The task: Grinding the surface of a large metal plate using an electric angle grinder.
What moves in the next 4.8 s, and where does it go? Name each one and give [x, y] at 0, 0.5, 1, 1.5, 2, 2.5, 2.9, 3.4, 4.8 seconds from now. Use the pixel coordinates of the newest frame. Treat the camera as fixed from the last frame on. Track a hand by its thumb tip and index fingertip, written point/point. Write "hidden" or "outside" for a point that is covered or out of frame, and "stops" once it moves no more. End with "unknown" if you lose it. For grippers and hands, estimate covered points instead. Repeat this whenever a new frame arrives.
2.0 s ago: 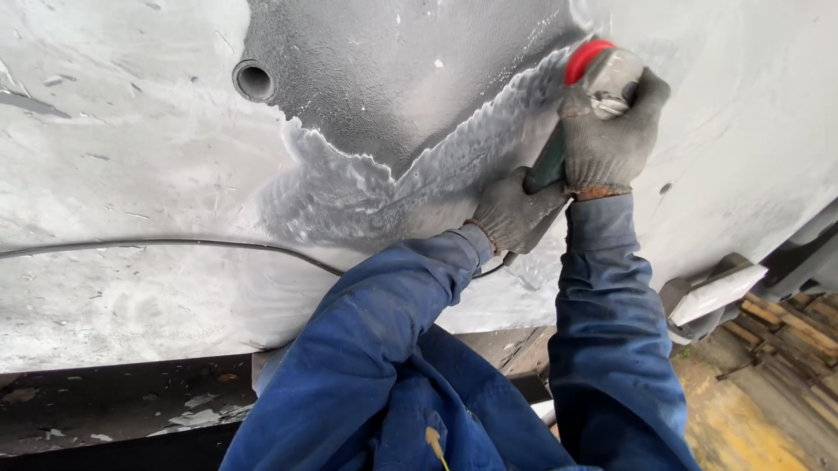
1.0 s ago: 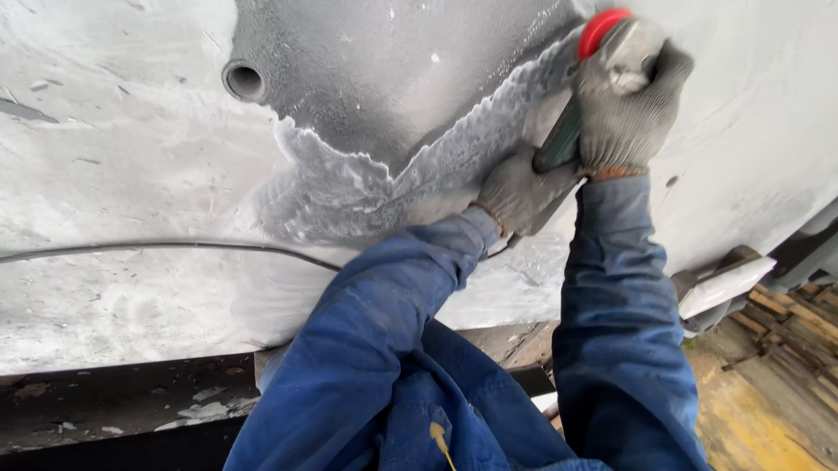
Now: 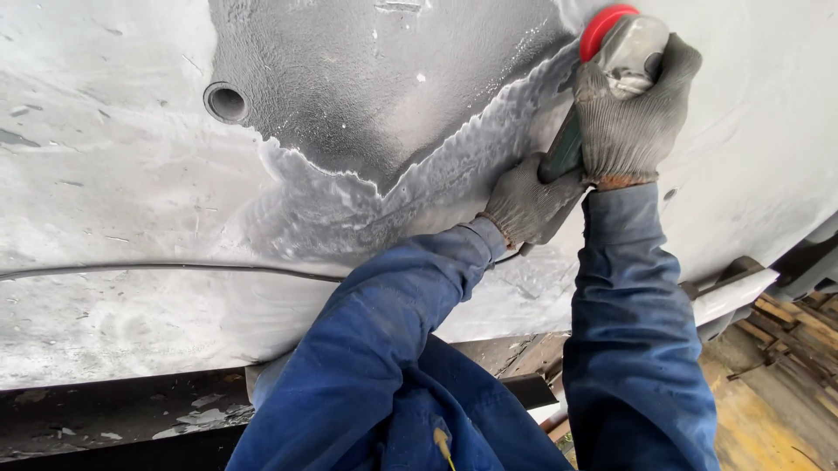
angle grinder with red disc: [622, 77] [627, 104] [633, 92] [634, 82] [630, 83] [632, 86] [630, 84] [634, 69] [613, 117]
left hand: [588, 186]/[560, 179] [590, 199]/[561, 195] [590, 194]/[561, 192] [589, 190]/[558, 180] [583, 188]/[554, 177] [596, 184]/[560, 181] [591, 185]/[556, 178] [592, 177]/[557, 172] [570, 201]/[537, 194]
right hand: [591, 53]/[658, 41] [601, 79]/[662, 68] [608, 76]/[665, 66] [603, 71]/[667, 54] [600, 68]/[668, 59] [608, 65]/[670, 54] [603, 64]/[670, 47] [595, 46]/[672, 33] [584, 94]/[648, 77]

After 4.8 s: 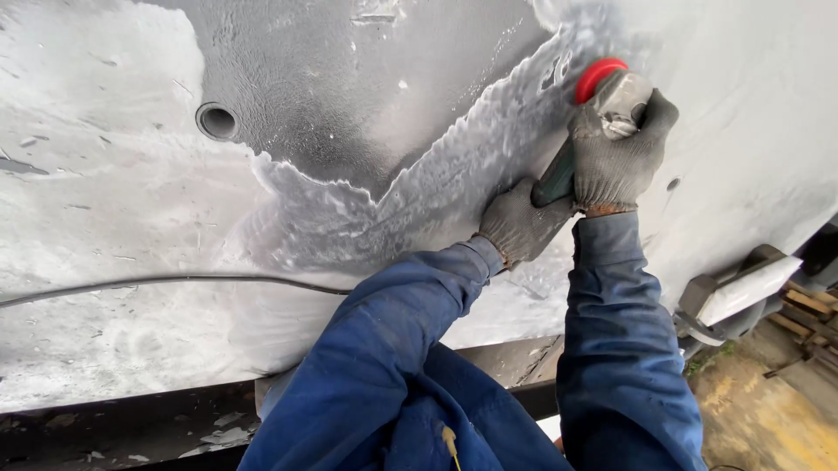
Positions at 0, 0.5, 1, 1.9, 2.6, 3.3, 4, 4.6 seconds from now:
angle grinder with red disc: [611, 122] [614, 107] [593, 96] [579, 98] [574, 68] [572, 70] [566, 59] [569, 40]
left hand: [575, 206]/[544, 201] [580, 201]/[555, 191] [570, 200]/[546, 185] [556, 198]/[535, 179] [556, 177]/[535, 159] [558, 173]/[537, 155] [558, 168]/[535, 148] [557, 161]/[536, 143]
right hand: [579, 101]/[642, 80] [584, 93]/[648, 66] [563, 90]/[631, 59] [549, 91]/[621, 53] [543, 54]/[615, 20] [538, 47]/[616, 11] [540, 48]/outside [535, 35]/outside

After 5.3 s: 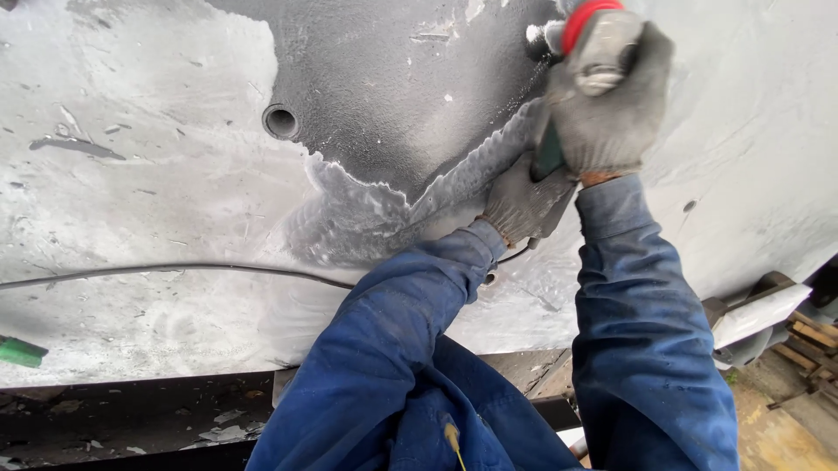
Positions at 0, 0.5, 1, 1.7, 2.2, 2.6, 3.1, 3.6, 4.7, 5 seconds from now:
angle grinder with red disc: [594, 75] [566, 93] [577, 88] [575, 73] [573, 84] [566, 109] [559, 91] [568, 89] [581, 116] [574, 123]
left hand: [573, 184]/[554, 161] [560, 190]/[543, 171] [558, 190]/[541, 171] [560, 186]/[543, 166] [553, 194]/[536, 174] [547, 202]/[535, 181] [548, 202]/[531, 178] [555, 196]/[535, 174] [562, 211]/[541, 196] [563, 214]/[544, 193]
right hand: [558, 67]/[628, 20] [541, 84]/[612, 34] [546, 77]/[611, 28] [542, 68]/[622, 22] [536, 81]/[609, 42] [539, 96]/[603, 52] [519, 104]/[596, 53] [534, 86]/[605, 44] [547, 103]/[617, 69] [545, 106]/[615, 74]

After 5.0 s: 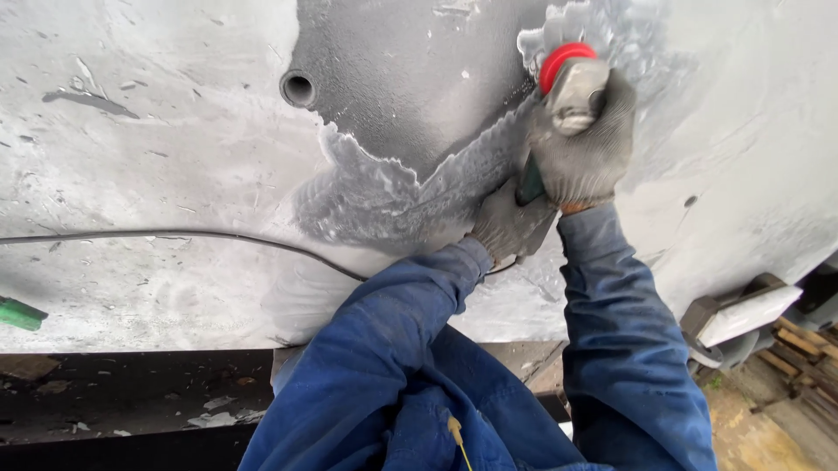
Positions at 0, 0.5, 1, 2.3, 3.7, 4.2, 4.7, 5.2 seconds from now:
angle grinder with red disc: [570, 114] [588, 116] [583, 106] [603, 84] [586, 84] [612, 53] [596, 47] [601, 45]
left hand: [558, 202]/[539, 185] [562, 200]/[540, 188] [564, 196]/[544, 181] [572, 187]/[551, 176] [566, 184]/[547, 169] [583, 160]/[560, 156] [583, 157]/[559, 145] [578, 149]/[555, 145]
right hand: [543, 95]/[609, 63] [554, 84]/[617, 65] [556, 86]/[620, 60] [567, 71]/[640, 44] [561, 75]/[626, 39] [573, 36]/[646, 13] [559, 31]/outside [563, 26]/outside

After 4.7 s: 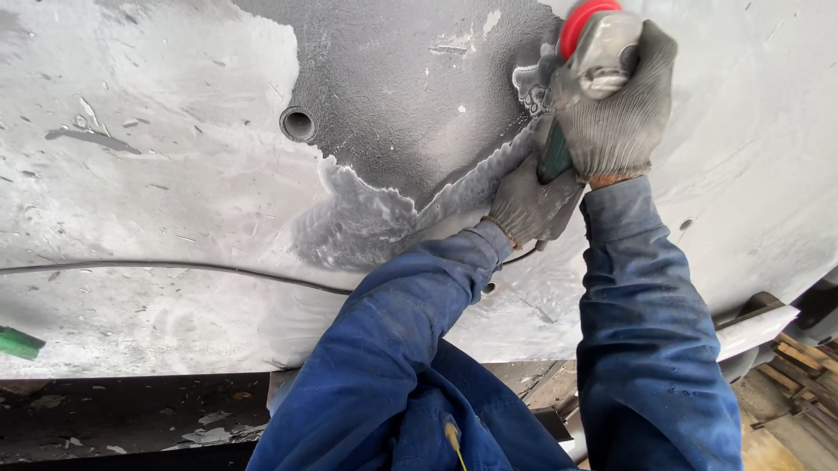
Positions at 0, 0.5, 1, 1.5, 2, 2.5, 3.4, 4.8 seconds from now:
angle grinder with red disc: [600, 76] [604, 74] [588, 69] [589, 64] [572, 55] [572, 44] [579, 67] [562, 93]
left hand: [586, 183]/[561, 168] [581, 175]/[557, 167] [579, 175]/[556, 156] [578, 171]/[571, 146] [568, 172]/[562, 144] [567, 163]/[553, 132] [567, 178]/[544, 151] [561, 188]/[542, 161]
right hand: [562, 61]/[637, 24] [567, 55]/[635, 20] [546, 53]/[624, 7] [545, 52]/[618, 3] [534, 53]/outside [530, 44]/outside [536, 49]/[608, 2] [520, 69]/[598, 26]

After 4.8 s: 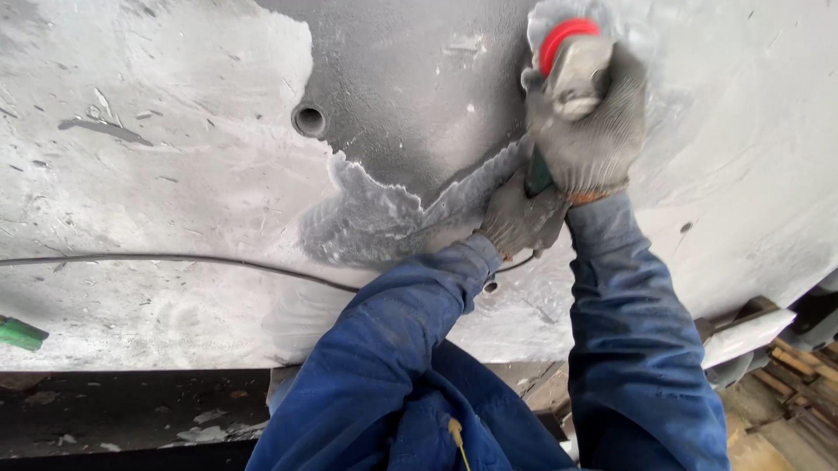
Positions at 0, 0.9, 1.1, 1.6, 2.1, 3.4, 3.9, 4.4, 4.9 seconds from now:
angle grinder with red disc: [572, 99] [563, 85] [572, 89] [567, 84] [559, 90] [570, 128] [570, 121] [582, 128] [570, 140]
left hand: [568, 194]/[550, 166] [565, 184]/[543, 160] [561, 190]/[542, 163] [555, 193]/[534, 169] [555, 193]/[536, 165] [552, 218]/[539, 195] [553, 216]/[537, 193] [555, 221]/[538, 200] [558, 222]/[538, 202]
right hand: [532, 75]/[611, 35] [526, 73]/[601, 17] [528, 74]/[609, 28] [524, 74]/[602, 32] [526, 87]/[602, 33] [539, 118]/[615, 78] [540, 117]/[613, 80] [547, 117]/[621, 88] [545, 122]/[613, 94]

